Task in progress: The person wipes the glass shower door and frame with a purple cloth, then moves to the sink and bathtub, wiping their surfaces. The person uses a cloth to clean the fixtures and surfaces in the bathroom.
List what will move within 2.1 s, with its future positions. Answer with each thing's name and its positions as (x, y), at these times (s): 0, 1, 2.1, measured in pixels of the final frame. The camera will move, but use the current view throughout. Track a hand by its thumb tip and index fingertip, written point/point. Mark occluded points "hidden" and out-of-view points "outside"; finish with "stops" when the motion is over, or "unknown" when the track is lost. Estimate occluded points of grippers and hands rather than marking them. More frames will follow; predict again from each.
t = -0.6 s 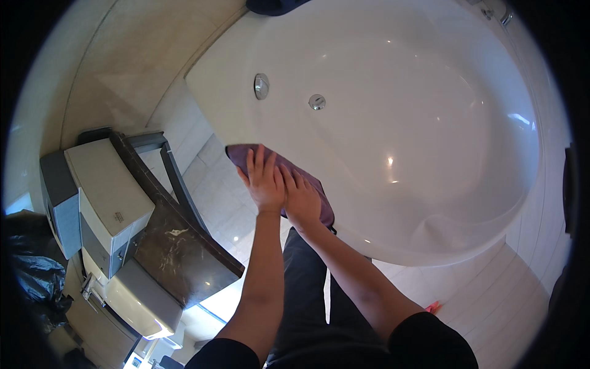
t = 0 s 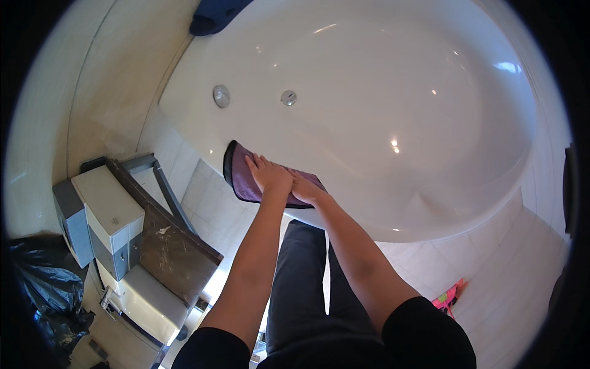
purple cloth with black trim: (272, 180) (347, 214) (401, 218)
left hand: (280, 169)/(270, 161) (354, 223)/(352, 206) (394, 230)/(400, 212)
right hand: (284, 185)/(278, 175) (349, 236)/(355, 218) (404, 228)/(406, 212)

